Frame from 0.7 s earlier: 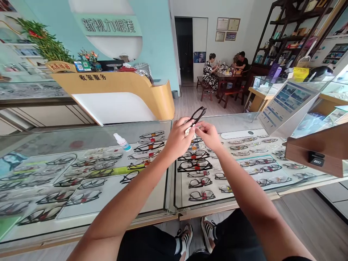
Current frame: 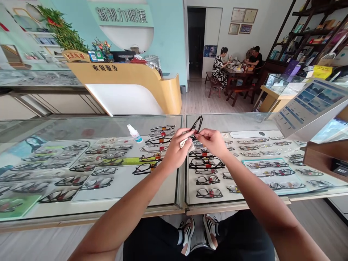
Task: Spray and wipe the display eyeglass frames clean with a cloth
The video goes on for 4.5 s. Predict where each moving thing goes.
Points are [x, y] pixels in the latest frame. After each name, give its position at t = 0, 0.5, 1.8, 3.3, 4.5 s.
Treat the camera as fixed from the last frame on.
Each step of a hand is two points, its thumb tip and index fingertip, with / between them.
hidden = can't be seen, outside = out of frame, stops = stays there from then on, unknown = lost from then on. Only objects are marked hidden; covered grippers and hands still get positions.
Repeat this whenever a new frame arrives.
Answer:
cream cleaning cloth: [186, 144] [184, 143] [179, 137] [179, 136] [183, 139]
left hand: [190, 138]/[197, 132] [190, 137]/[197, 137] [194, 135]/[190, 136] [192, 133]/[190, 134] [198, 138]/[194, 140]
right hand: [195, 135]/[200, 141] [198, 134]/[200, 138] [197, 135]/[199, 138] [208, 127]/[211, 114] [198, 134]/[204, 124]

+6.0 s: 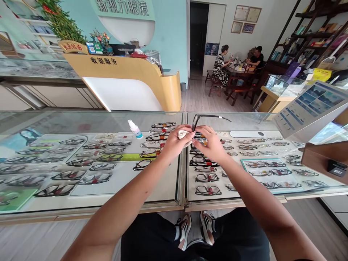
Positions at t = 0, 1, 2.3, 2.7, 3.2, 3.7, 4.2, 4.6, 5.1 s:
black eyeglasses with red tag: [196, 128] [208, 123] [207, 124] [209, 121] [208, 122] [195, 134] [198, 132] [203, 127] [207, 125]
cream cleaning cloth: [183, 134] hidden [164, 145] stops
small white spray bottle with blue label: [135, 130] [135, 130] [133, 126] [132, 113] [156, 126] [177, 133] [178, 133] [180, 133] [137, 121]
right hand: [193, 140]/[191, 133] [203, 132]/[201, 129] [203, 133]/[200, 131] [204, 131]/[201, 129] [203, 132]/[200, 131] [192, 144]/[189, 146] [196, 140]/[190, 140] [201, 133]/[195, 132] [205, 131]/[200, 129]

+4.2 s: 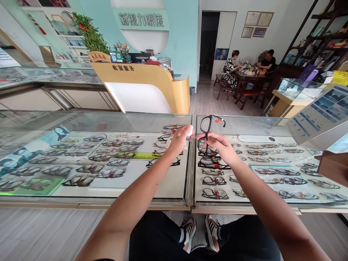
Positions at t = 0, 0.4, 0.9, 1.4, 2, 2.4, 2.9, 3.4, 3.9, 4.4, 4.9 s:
black eyeglasses with red tag: [208, 133] [213, 129] [217, 127] [217, 127] [217, 126] [217, 126] [217, 126] [218, 126] [216, 127] [215, 129] [211, 131]
cream cleaning cloth: [176, 144] [176, 144] [176, 144] [176, 144] [182, 144] [182, 144] [182, 143] [183, 131] [186, 130] [193, 137] [195, 141]
small white spray bottle with blue label: [189, 133] [191, 134] [151, 122] [150, 129] stops
left hand: [192, 125]/[192, 137] [192, 126]/[189, 136] [156, 126]/[153, 123] [154, 130]/[142, 119] [175, 149]/[179, 146] [174, 149]/[180, 145] [177, 146]/[181, 144] [180, 128]/[179, 131] [184, 120]/[182, 123] [197, 127]/[195, 129] [204, 134]/[195, 136]
right hand: [205, 141]/[199, 141] [211, 134]/[205, 134] [215, 132]/[209, 131] [214, 133]/[210, 133] [214, 132]/[210, 133] [215, 132]/[211, 134] [215, 133]/[211, 135] [215, 132]/[213, 135] [214, 133]/[211, 134] [215, 135]/[209, 134] [210, 137]/[205, 137]

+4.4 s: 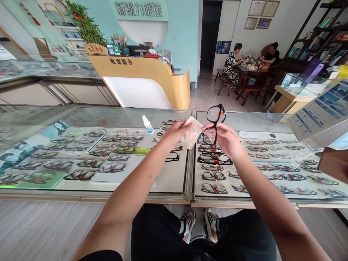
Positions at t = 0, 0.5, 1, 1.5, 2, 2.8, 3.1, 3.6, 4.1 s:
black eyeglasses with red tag: [214, 124] [210, 126] [211, 125] [214, 124] [219, 121] [205, 129] stops
cream cleaning cloth: [192, 132] [194, 136] [198, 137] [201, 138] [201, 133] [194, 128] [198, 124] stops
left hand: [197, 123]/[194, 125] [203, 129]/[194, 131] [200, 124]/[196, 133] [202, 125]/[201, 131] [205, 133]/[203, 126] [196, 121]/[191, 123] [199, 124]/[192, 126] [197, 123]/[199, 128] [203, 128]/[202, 130]
right hand: [214, 130]/[209, 129] [210, 132]/[204, 133] [211, 132]/[204, 133] [214, 130]/[208, 131] [218, 128]/[213, 129] [203, 134]/[201, 141] [202, 134]/[201, 142] [202, 133]/[198, 141] [203, 134]/[198, 144]

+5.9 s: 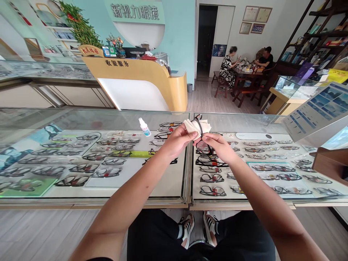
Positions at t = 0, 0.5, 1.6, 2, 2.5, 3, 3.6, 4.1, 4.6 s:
left hand: [200, 133]/[197, 130] [203, 137]/[192, 130] [202, 135]/[196, 139] [204, 134]/[193, 140] [198, 128]/[192, 141] [193, 123]/[192, 132] [193, 125]/[193, 128] [204, 137]/[197, 137] [192, 124]/[193, 132]
right hand: [200, 136]/[197, 146] [201, 138]/[196, 146] [200, 139]/[194, 147] [200, 140]/[193, 149] [197, 143]/[190, 151] [197, 141]/[191, 150] [199, 142]/[196, 152] [199, 137]/[196, 150] [198, 139]/[194, 151]

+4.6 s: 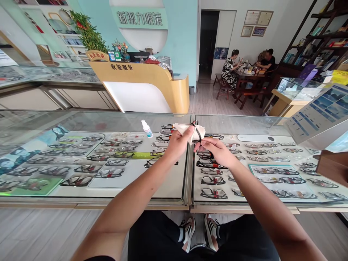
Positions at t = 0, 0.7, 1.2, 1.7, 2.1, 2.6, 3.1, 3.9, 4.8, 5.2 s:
black eyeglasses with red tag: [200, 138] [201, 138] [207, 132] [208, 129] [208, 130] stops
cream cleaning cloth: [191, 132] [193, 131] [191, 129] [202, 140] [201, 140] [199, 140] [198, 140] [199, 140] [204, 141] [196, 138]
left hand: [194, 126]/[194, 134] [204, 137]/[195, 141] [189, 122]/[196, 125] [203, 135]/[208, 135] [209, 140]/[208, 142] [203, 134]/[207, 134] [203, 134]/[205, 136] [208, 143]/[206, 138] [214, 150]/[212, 137] [205, 137]/[206, 136]
right hand: [199, 141]/[196, 153] [199, 140]/[196, 152] [210, 130]/[202, 140] [211, 130]/[202, 136] [211, 130]/[201, 135] [208, 132]/[200, 138] [205, 135]/[198, 141] [206, 136]/[202, 147] [211, 131]/[203, 138] [206, 136]/[197, 144]

